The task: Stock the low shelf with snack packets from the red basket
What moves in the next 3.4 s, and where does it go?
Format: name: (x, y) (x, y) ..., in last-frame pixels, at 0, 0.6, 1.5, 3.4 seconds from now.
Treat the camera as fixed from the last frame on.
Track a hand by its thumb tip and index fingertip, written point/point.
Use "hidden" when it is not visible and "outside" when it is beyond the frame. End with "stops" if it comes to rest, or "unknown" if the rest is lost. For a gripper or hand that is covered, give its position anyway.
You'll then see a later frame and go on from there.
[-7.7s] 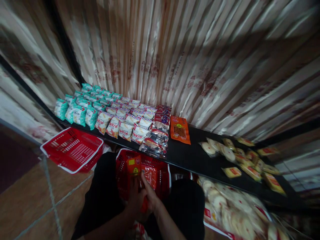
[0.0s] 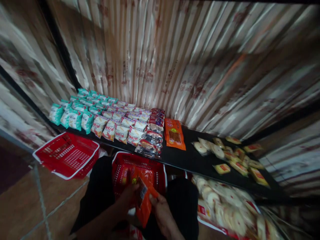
orange snack packet: (143, 197) (172, 199) (183, 170) (176, 143)
left hand: (140, 185)/(140, 186) (173, 184)/(176, 195) (182, 162)/(184, 159) (175, 143)/(174, 140)
right hand: (149, 194)/(145, 194) (179, 228)/(168, 218) (198, 172)/(193, 169) (186, 141)/(185, 140)

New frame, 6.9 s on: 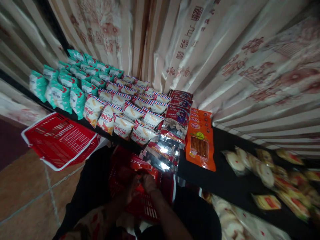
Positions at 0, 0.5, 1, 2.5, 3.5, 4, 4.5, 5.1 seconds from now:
orange snack packet: (139, 180) (139, 179) (149, 218) (213, 210) (200, 155) stops
right hand: (141, 181)/(139, 181) (141, 177)/(139, 181) (161, 232)/(159, 231) (239, 223)/(225, 200) (219, 158)/(217, 150) (217, 157)/(215, 152) (215, 158)/(213, 153) (216, 158)/(213, 153)

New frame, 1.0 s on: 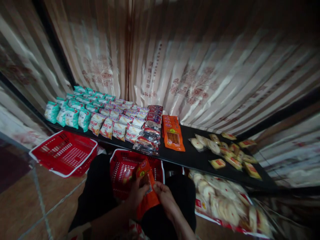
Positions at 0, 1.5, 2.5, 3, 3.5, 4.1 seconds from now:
orange snack packet: (146, 188) (182, 168) (176, 144) stops
left hand: (152, 186)/(149, 178) (183, 160)/(182, 157) unknown
right hand: (152, 184)/(152, 190) (193, 167)/(190, 163) (185, 142)/(184, 138) (184, 142)/(184, 139) stops

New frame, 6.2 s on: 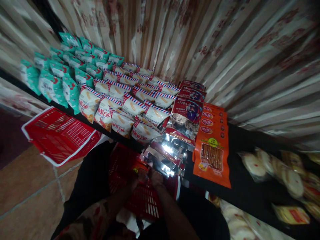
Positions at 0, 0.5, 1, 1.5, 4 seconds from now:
orange snack packet: hidden hidden (146, 185) (181, 235) (199, 160)

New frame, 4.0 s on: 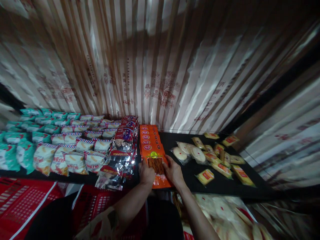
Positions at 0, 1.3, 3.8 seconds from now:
orange snack packet: (156, 168) (156, 169) (164, 168)
left hand: (149, 168)/(144, 158) (154, 178)/(155, 164) unknown
right hand: (164, 162)/(165, 156) (156, 155)/(157, 148) unknown

